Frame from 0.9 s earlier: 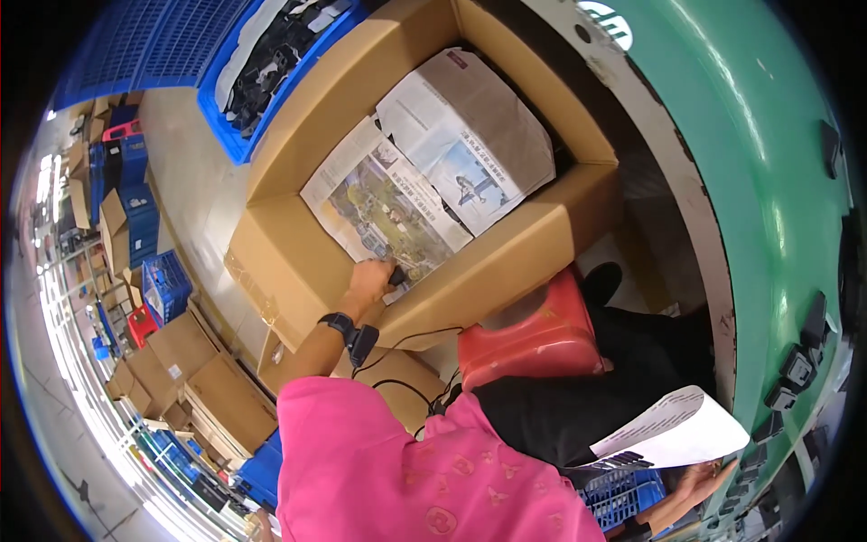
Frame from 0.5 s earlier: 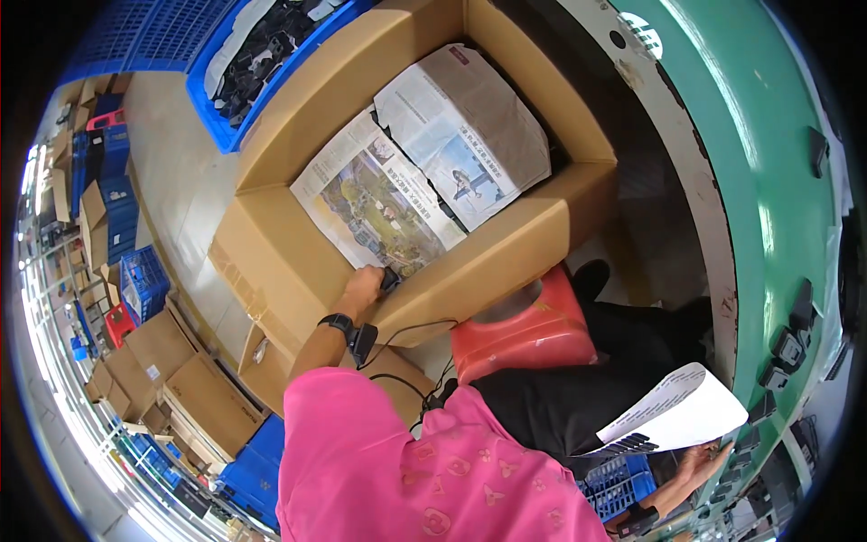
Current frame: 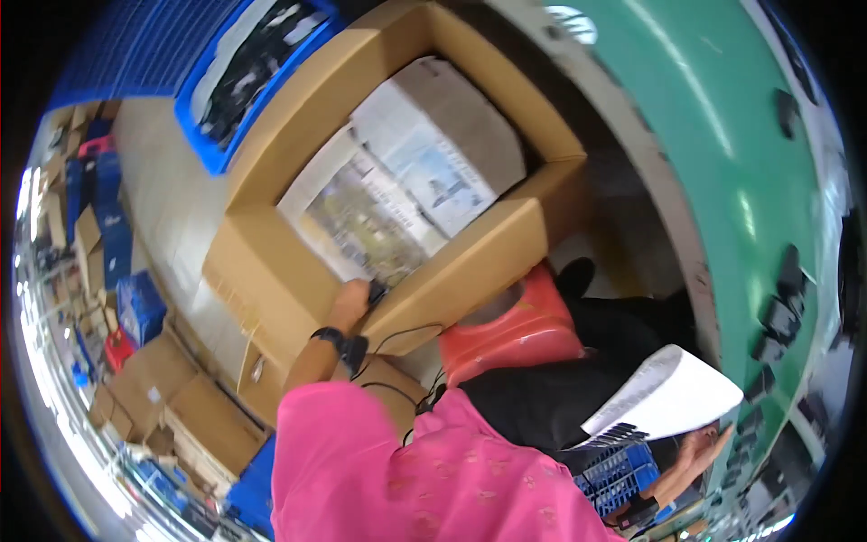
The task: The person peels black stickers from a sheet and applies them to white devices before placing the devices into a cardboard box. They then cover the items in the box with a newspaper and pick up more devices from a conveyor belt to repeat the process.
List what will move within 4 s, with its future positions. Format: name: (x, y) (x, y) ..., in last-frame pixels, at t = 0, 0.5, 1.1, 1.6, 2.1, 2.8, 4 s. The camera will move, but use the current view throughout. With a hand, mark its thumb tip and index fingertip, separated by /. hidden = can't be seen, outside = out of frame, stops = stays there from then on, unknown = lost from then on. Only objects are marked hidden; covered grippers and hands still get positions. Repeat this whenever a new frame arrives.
black charger device with white base: (786, 112) (786, 112) (764, 81) (686, 408) (642, 439) (659, 440) (645, 468)
white sheet of black stickers: (660, 400) (622, 373) (645, 399) (671, 414) (657, 391) (683, 411) (683, 411)
black strip sticker: hidden hidden hidden hidden (613, 424) hidden (653, 474)
left hand: (369, 298)/(369, 295) (696, 286)/(724, 242) (759, 96)/(758, 54) (707, 427)/(702, 324) (644, 445)/(652, 394) (652, 454)/(670, 408) (642, 483)/(660, 450)
right hand: (730, 423)/(720, 410) (627, 415)/(653, 399) (636, 423)/(632, 415) (622, 441)/(641, 439) (611, 433)/(618, 419) (646, 434)/(656, 427) (660, 480)/(660, 481)

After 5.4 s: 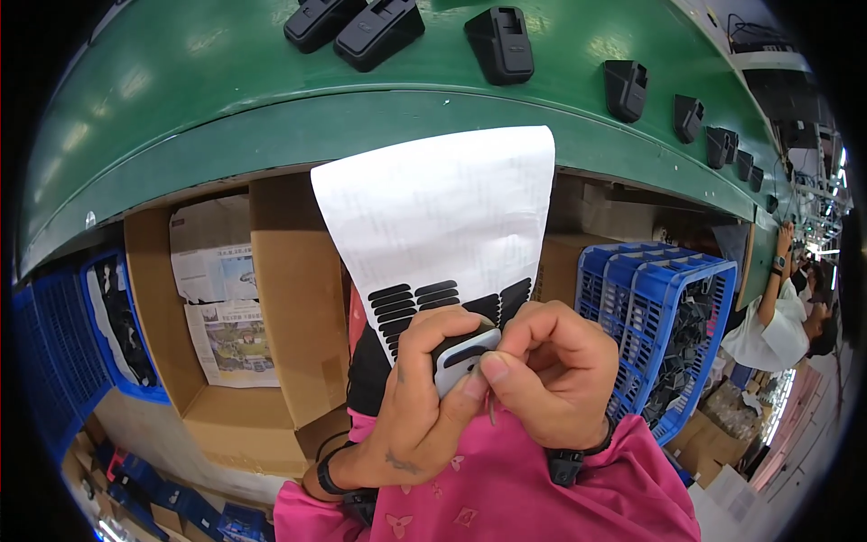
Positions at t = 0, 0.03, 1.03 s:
black charger device with white base: (463, 359) (463, 359) (440, 358)
black strip sticker: (466, 355) (466, 355) (436, 333)
left hand: (482, 379)/(467, 319) (481, 379)/(466, 319) (447, 363)/(436, 300)
right hand: (492, 360)/(504, 358) (492, 360)/(505, 357) (499, 319)/(499, 324)

